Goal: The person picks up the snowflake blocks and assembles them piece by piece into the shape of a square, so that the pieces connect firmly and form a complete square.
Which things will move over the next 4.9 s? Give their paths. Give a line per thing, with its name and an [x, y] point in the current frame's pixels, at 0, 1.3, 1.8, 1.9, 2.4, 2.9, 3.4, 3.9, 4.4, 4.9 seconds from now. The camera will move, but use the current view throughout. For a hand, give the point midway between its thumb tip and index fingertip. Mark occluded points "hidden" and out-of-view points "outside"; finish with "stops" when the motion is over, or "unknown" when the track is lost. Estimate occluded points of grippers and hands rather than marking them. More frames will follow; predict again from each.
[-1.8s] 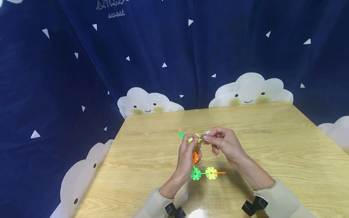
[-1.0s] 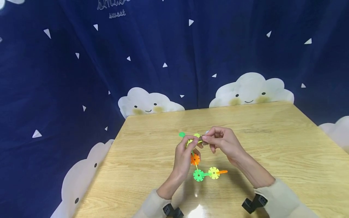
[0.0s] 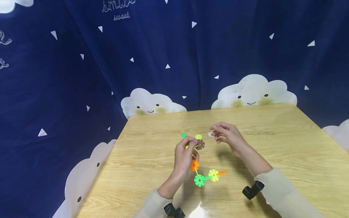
white snowflake block: [210, 134] [210, 134] [211, 134] [211, 136] [213, 138] [217, 142] [208, 146] [210, 140] [208, 140] [206, 142]
right hand: [212, 128] [213, 131] [211, 134] [212, 136] [213, 137] [216, 142] [209, 147] [210, 139] [210, 140] [210, 142]

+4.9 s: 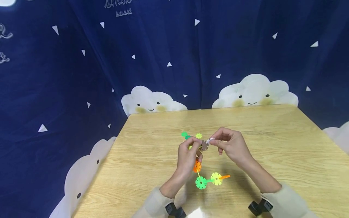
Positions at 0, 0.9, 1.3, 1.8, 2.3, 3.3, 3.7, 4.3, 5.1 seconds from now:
multicolored snowflake block chain: [197, 167] [196, 170] [199, 174] [195, 173] [188, 170] [170, 164] [166, 160] [157, 154] [165, 155]
brown snowflake block: [204, 146] [204, 149] [199, 149] [193, 148] [188, 148] [169, 142] [164, 140] [153, 134] [162, 135]
white snowflake block: [209, 140] [207, 144] [202, 145] [196, 141] [190, 138] [170, 134] [166, 132] [154, 126] [163, 126]
yellow snowflake block: [198, 136] [198, 136] [198, 136] [198, 136] [198, 136] [198, 136] [200, 137] [201, 139] [203, 144]
left hand: [205, 143] [204, 146] [201, 145] [200, 141] [191, 139] [171, 135] [165, 132] [153, 127] [165, 126]
right hand: [211, 141] [209, 145] [204, 144] [200, 142] [207, 126] [203, 134] [200, 137] [202, 137] [202, 142]

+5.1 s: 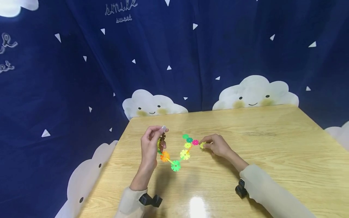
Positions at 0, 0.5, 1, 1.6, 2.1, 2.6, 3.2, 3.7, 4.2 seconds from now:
multicolored snowflake block chain: [165, 157] [176, 160] [188, 161] [196, 161] [194, 161] [194, 162] [192, 163] [187, 153] [191, 159]
brown snowflake block: [162, 137] [178, 140] [185, 140] [194, 140] [194, 139] [196, 140] hidden hidden hidden
white snowflake block: [164, 128] [179, 130] [194, 132] [208, 136] [206, 138] [205, 139] [197, 139] [178, 128] [176, 139]
yellow snowflake block: [203, 145] [203, 135] [206, 128] [217, 130] [213, 133] [212, 133] [204, 131] [180, 120] [177, 130]
left hand: [165, 128] [182, 130] [195, 132] [209, 134] [208, 135] [207, 137] [200, 137] [181, 127] [181, 134]
right hand: [203, 144] [203, 134] [206, 126] [217, 128] [215, 133] [213, 136] [210, 132] [207, 140] [202, 141]

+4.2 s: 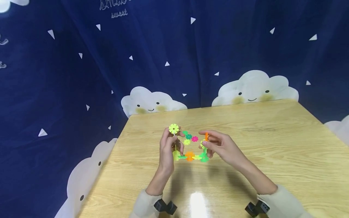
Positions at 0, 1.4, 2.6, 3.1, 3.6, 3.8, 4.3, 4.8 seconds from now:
multicolored snowflake block chain: [190, 157] [177, 157] [178, 157] [182, 156] [185, 157] [186, 157] [196, 159] [202, 158]
white snowflake block: [174, 136] [163, 137] [164, 136] [168, 136] [172, 136] [174, 136] [183, 137] [188, 135]
yellow snowflake block: [174, 128] [163, 129] [165, 128] [168, 128] [173, 128] [174, 128] [184, 128] [188, 127]
pink snowflake block: [195, 139] [195, 139] [202, 145] [207, 147] [211, 145] [212, 141] [213, 128] [205, 126]
left hand: [179, 132] [167, 131] [168, 130] [172, 130] [176, 130] [177, 131] [187, 130] [191, 129]
right hand: [201, 139] [199, 134] [201, 145] [206, 149] [211, 145] [212, 141] [211, 124] [206, 126]

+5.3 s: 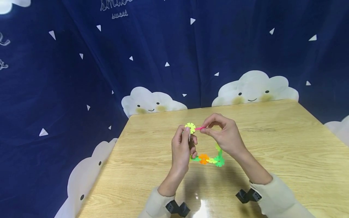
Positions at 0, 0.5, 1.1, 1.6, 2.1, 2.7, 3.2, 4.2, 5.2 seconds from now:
multicolored snowflake block chain: [204, 159] [205, 161] [205, 164] [198, 164] [188, 160] stops
yellow snowflake block: [190, 128] [192, 130] [190, 132] [179, 136] [165, 131] [164, 131] [165, 131] [164, 131] [166, 132]
pink snowflake block: [200, 128] [201, 130] [199, 132] [190, 134] [174, 131] [173, 131] [175, 132] stops
yellow snowflake block: [187, 142] [187, 142] [187, 142] [187, 142] [187, 142] [187, 142] [187, 141] hidden [206, 127]
left hand: [193, 130] [194, 131] [193, 134] [189, 130] [173, 128] [171, 129] [173, 129] stops
right hand: [203, 129] [205, 133] [202, 135] [190, 136] [202, 116] [194, 130] [186, 141] [196, 147] [207, 126]

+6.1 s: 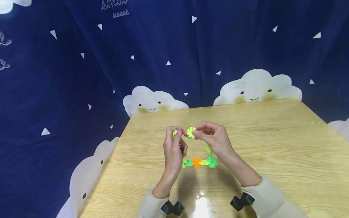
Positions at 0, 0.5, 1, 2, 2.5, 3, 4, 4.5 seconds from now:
multicolored snowflake block chain: [197, 163] [197, 163] [191, 161] [158, 152] [160, 151] [162, 152] [173, 154] [184, 158]
yellow snowflake block: [174, 133] [175, 135] [171, 133] [131, 130] [133, 128] [136, 129] [149, 128] [162, 132]
pink snowflake block: [184, 133] [184, 134] [179, 132] [140, 128] [142, 127] [145, 128] [157, 127] hidden
yellow snowflake block: [191, 133] [189, 133] [184, 130] [147, 125] [150, 124] [152, 126] [164, 127] [178, 130]
dark green snowflake block: [190, 136] [190, 136] [190, 136] [190, 136] [191, 136] [195, 141] [207, 137] [206, 123]
left hand: [184, 130] [184, 131] [179, 129] [139, 126] [141, 125] [144, 126] [157, 126] [172, 127]
right hand: [194, 131] [193, 134] [193, 130] [194, 132] [191, 135] [195, 139] [205, 136] [204, 121]

